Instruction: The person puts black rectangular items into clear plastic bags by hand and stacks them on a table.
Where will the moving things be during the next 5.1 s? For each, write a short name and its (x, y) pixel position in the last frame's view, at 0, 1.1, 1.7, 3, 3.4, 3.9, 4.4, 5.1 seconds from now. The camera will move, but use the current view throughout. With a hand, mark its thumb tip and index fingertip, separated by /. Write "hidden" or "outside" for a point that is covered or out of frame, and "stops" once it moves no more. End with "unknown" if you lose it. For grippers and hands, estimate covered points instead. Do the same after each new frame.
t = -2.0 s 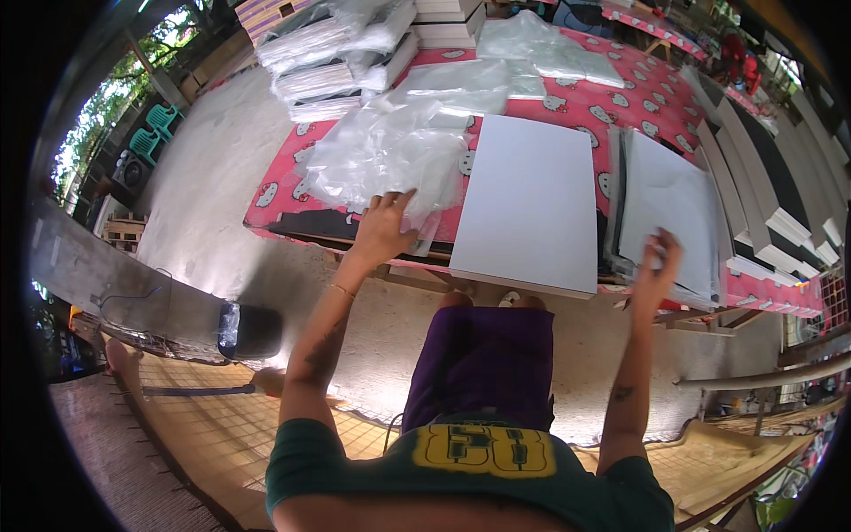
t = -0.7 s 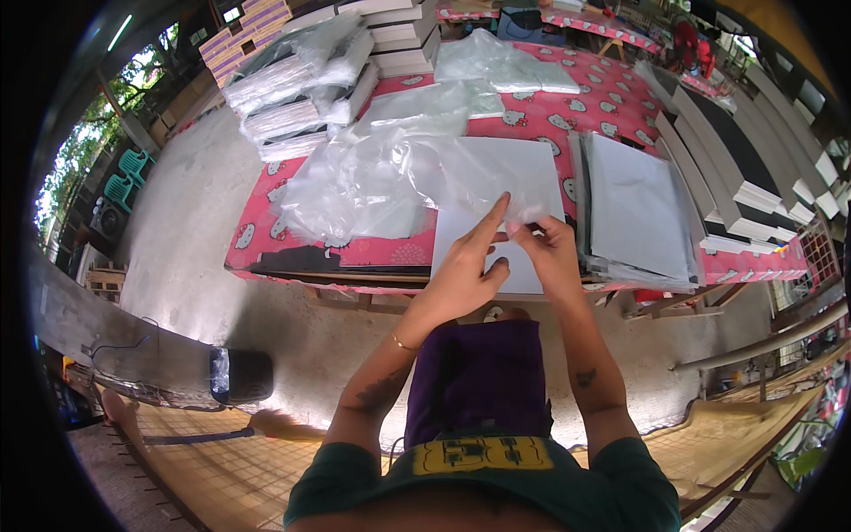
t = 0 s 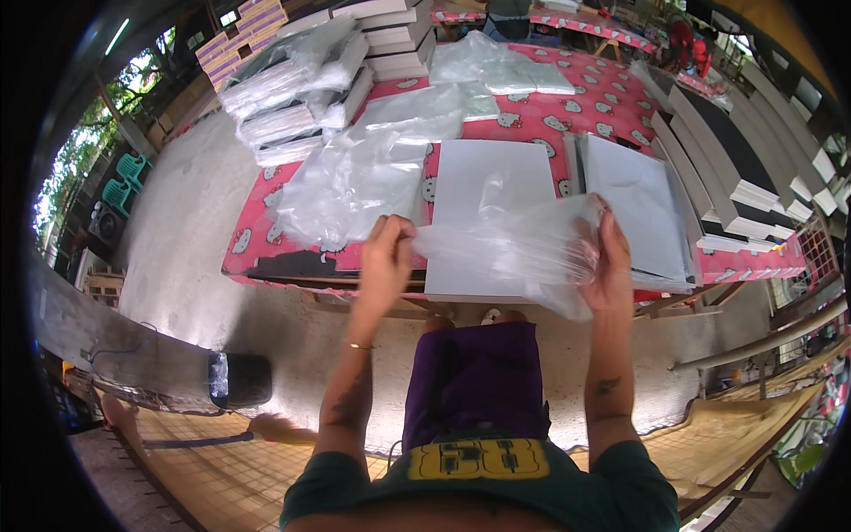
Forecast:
black and white board: (493, 206) (493, 206) (493, 206) (487, 107) (483, 125) (573, 113) (654, 208) (644, 209)
clear plastic bag: (512, 250) (554, 293) (522, 323) (486, 110) (482, 125) (577, 127) (652, 211) (641, 210)
clear plastic bag: hidden hidden hidden hidden hidden (348, 196) (355, 188) (476, 256)
left hand: (406, 247)/(418, 235) (461, 279)/(462, 296) (404, 315)/(413, 316) (387, 186)/(393, 179) (405, 201)/(404, 187) (529, 168)/(524, 167) (341, 231)/(346, 212) (457, 226)/(444, 245)
right hand: (592, 229)/(573, 209) (634, 260)/(614, 261) (587, 339)/(569, 323) (579, 187)/(573, 183) (566, 205)/(561, 199) (626, 203)/(626, 197) (682, 259)/(688, 259) (532, 220)/(525, 211)

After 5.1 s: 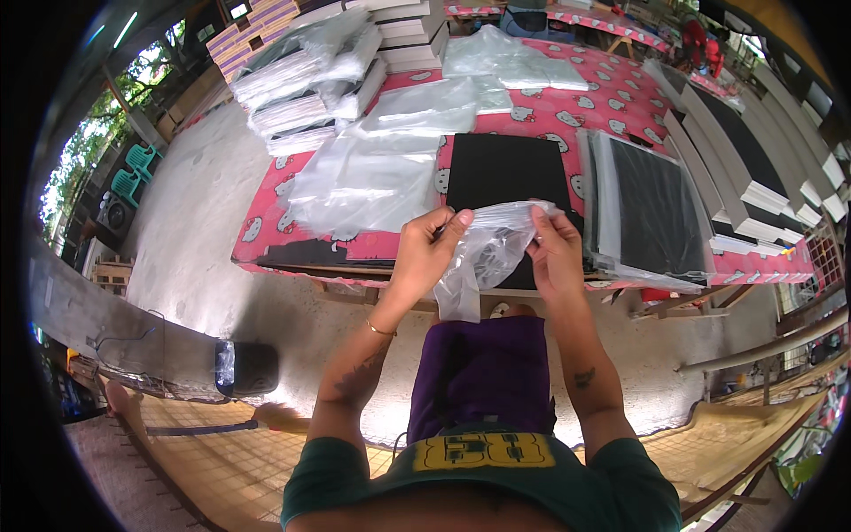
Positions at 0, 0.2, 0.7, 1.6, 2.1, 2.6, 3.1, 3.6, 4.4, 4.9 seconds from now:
black and white board: (508, 186) (508, 186) (508, 186) (508, 186) (508, 186) (517, 210) (527, 232) (537, 108) (540, 109) (526, 114)
clear plastic bag: (485, 246) (492, 240) (498, 243) (578, 284) (510, 289) (505, 310) (514, 307) (537, 107) (538, 108) (523, 113)
left hand: (467, 217)/(453, 236) (479, 220)/(465, 238) (454, 231)/(453, 228) (487, 303)/(500, 291) (415, 259)/(441, 272) (430, 298)/(433, 277) (403, 293)/(407, 286) (426, 157)/(431, 142) (454, 172)/(455, 166) (445, 188)/(446, 188)
right hand: (542, 212)/(535, 204) (528, 250)/(523, 241) (544, 254)/(535, 247) (651, 256)/(617, 245) (608, 302)/(592, 294) (576, 316)/(575, 284) (605, 311)/(614, 296) (636, 182)/(623, 167) (609, 202)/(603, 189) (588, 196)/(583, 196)

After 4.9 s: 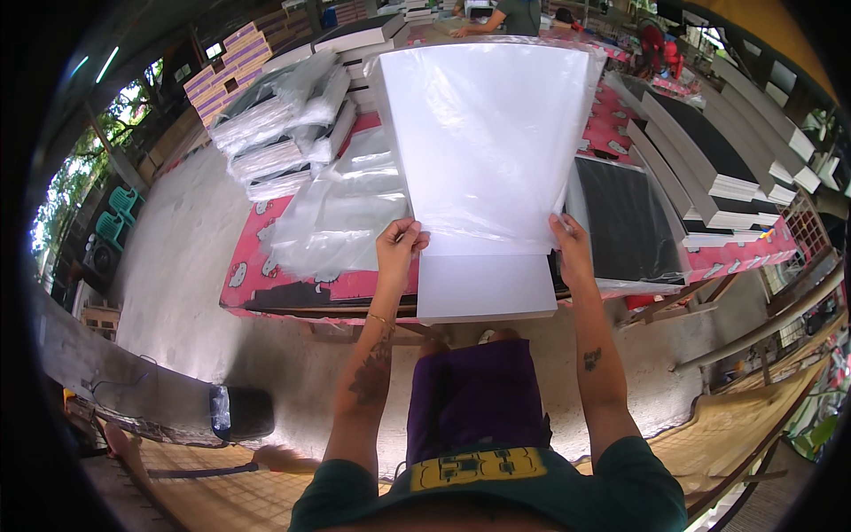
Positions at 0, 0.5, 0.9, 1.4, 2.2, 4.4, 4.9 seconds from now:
black and white board: (484, 146) (490, 150) (491, 110) (472, 94) (568, 140) (563, 212) (563, 212)
clear plastic bag: (481, 146) (490, 152) (491, 113) (475, 95) (570, 142) (567, 213) (567, 213)
left hand: (416, 224)/(418, 224) (431, 194)/(431, 187) (437, 170)/(438, 170) (424, 167)/(424, 165) (512, 221)/(518, 231) (331, 345)/(337, 284) (365, 318)/(360, 254)
right hand: (554, 216)/(550, 216) (568, 227)/(560, 226) (607, 223)/(607, 211) (632, 221)/(652, 197) (631, 208)/(643, 201) unknown

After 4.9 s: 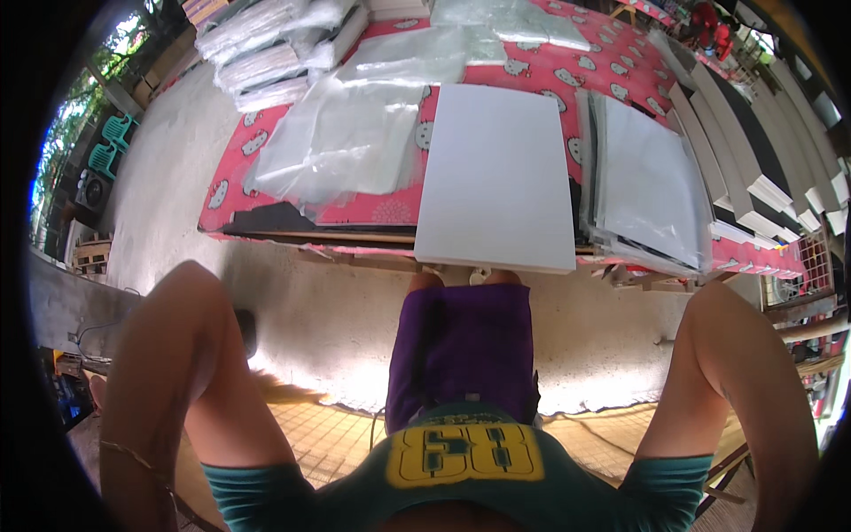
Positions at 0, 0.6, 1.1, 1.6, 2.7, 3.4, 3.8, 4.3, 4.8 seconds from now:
clear plastic bag: (339, 149) (306, 164) (369, 217) (521, 142) (571, 224) (465, 221) (467, 279) (477, 244) (467, 284)
clear plastic bag: hidden hidden (326, 240) (342, 185) (190, 121) (334, 150) stops
left hand: (350, 322)/(345, 206) (298, 199)/(292, 188) (369, 189)/(363, 178) (331, 129)/(313, 124) (239, 139)/(244, 140) (406, 185)/(405, 188) (458, 267)/(467, 252) (415, 223)/(417, 165) (380, 296)/(354, 286)

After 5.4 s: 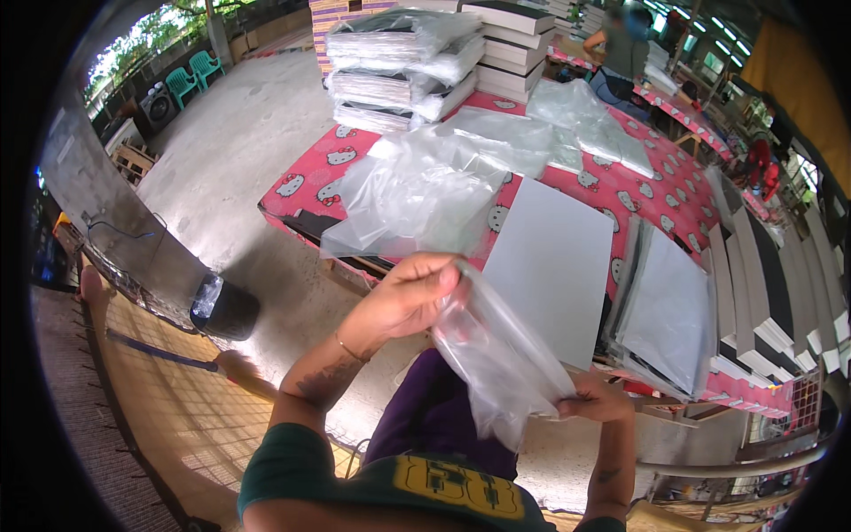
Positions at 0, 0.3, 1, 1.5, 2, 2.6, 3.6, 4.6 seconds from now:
black and white board: (552, 266) (552, 266) (560, 273) (546, 278) (583, 342) (588, 193) (677, 310) (683, 317)
clear plastic bag: (499, 356) (517, 338) (515, 358) (482, 343) (538, 397) (584, 195) (674, 310) (680, 317)
clear plastic bag: (412, 197) (412, 197) (412, 197) (412, 197) (412, 197) (412, 197) (413, 201) (541, 289)
left hand: (448, 269)/(459, 301) (455, 281)/(470, 286) (449, 322)/(456, 299) (424, 292)/(433, 270) (395, 303)/(415, 281) (470, 250)/(474, 242) (447, 191)/(443, 172) (532, 224)/(533, 229)
right hand: (560, 410)/(548, 400) (592, 389)/(575, 379) (576, 380)/(594, 357) (538, 379)/(552, 363) (639, 425)/(648, 385) (609, 308)/(604, 303) (699, 372)/(699, 382) (592, 272)/(593, 252)

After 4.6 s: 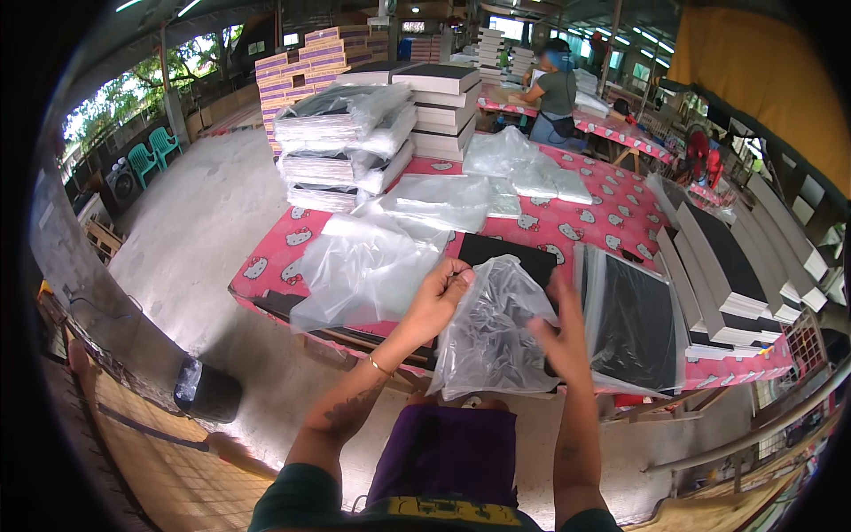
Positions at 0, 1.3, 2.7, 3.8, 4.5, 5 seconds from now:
black and white board: (512, 273) (512, 273) (512, 273) (512, 306) (515, 342) (535, 255)
clear plastic bag: (495, 330) (468, 372) (498, 377) (487, 392) (502, 418) (533, 254)
left hand: (471, 274)/(473, 278) (441, 326)/(440, 318) (439, 377)/(418, 371) (419, 373)/(429, 346) (406, 387)/(412, 379) (425, 290)/(432, 283)
right hand: (535, 305)/(534, 287) (513, 363)/(506, 359) (571, 390)/(573, 374) (553, 412)/(551, 391) (589, 419)/(593, 407) (585, 331)/(581, 321)

